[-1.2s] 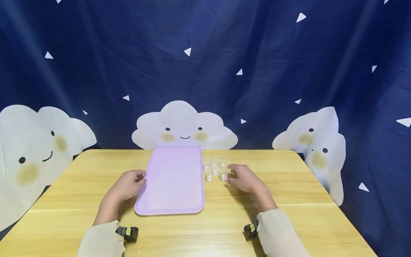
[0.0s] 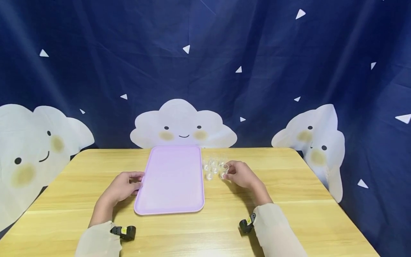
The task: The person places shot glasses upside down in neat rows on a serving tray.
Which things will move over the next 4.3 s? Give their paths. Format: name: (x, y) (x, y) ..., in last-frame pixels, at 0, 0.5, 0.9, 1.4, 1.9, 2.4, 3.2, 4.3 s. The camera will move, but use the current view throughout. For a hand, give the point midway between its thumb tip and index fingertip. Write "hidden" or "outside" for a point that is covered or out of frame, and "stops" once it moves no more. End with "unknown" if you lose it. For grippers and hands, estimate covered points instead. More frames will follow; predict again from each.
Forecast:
clear shot glass: (224, 172) (224, 171) (225, 169) (223, 163) (212, 156) (192, 154) (172, 157) (166, 159)
right hand: (223, 174) (223, 174) (224, 172) (222, 167) (210, 161) (190, 158) (165, 160) (158, 161)

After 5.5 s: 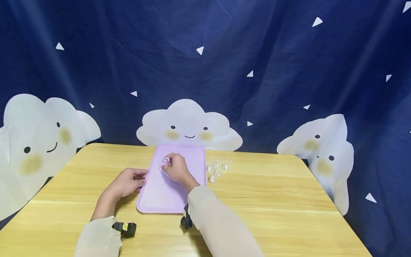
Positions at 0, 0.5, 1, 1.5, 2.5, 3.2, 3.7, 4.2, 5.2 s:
right hand: (161, 165) (160, 165) (161, 166) (160, 158) (175, 134) (204, 138) (220, 147) (226, 154) (227, 166)

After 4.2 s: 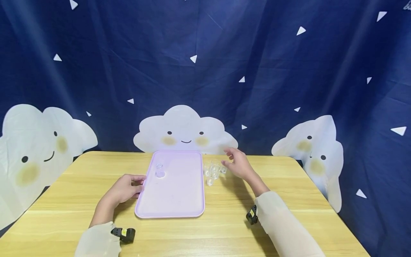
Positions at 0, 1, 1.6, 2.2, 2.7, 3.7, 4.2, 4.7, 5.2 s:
clear shot glass: (223, 169) (224, 168) (224, 169) (225, 169) (228, 166) (226, 156) (219, 153) (210, 151) (200, 153)
right hand: (222, 157) (224, 168) (222, 169) (223, 170) (226, 168) (223, 159) (214, 156) (204, 153) (196, 154)

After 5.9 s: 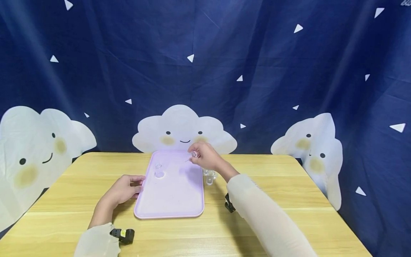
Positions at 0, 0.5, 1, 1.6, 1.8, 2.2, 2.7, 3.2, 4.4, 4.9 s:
clear shot glass: (194, 156) (189, 158) (182, 161) (176, 165) (174, 167) (174, 168) stops
right hand: (188, 157) (184, 158) (179, 162) (172, 165) (171, 165) (170, 166) (171, 167) (171, 165) (195, 153) (206, 156)

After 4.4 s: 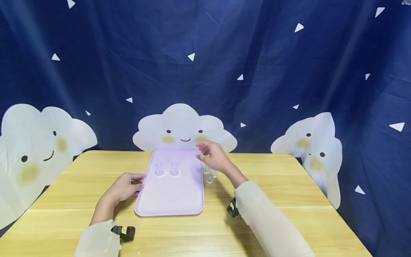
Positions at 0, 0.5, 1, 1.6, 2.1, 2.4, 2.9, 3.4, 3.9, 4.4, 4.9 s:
clear shot glass: (215, 173) (215, 173) (215, 173) (215, 173) (215, 173) (215, 171) (215, 171) (216, 169) (219, 165) (220, 159) (213, 157)
right hand: (195, 151) (207, 154) (217, 161) (219, 169) (218, 174) (217, 176) (214, 175) (216, 173) (218, 167) (218, 161) (211, 159)

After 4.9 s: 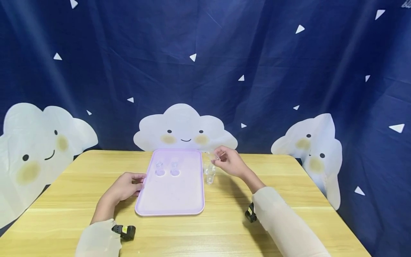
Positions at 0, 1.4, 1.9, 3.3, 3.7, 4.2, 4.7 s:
clear shot glass: (214, 157) (204, 157) (195, 159) (190, 167) stops
right hand: (212, 160) (199, 159) (192, 160) (193, 167) (191, 163) (199, 159) (212, 159)

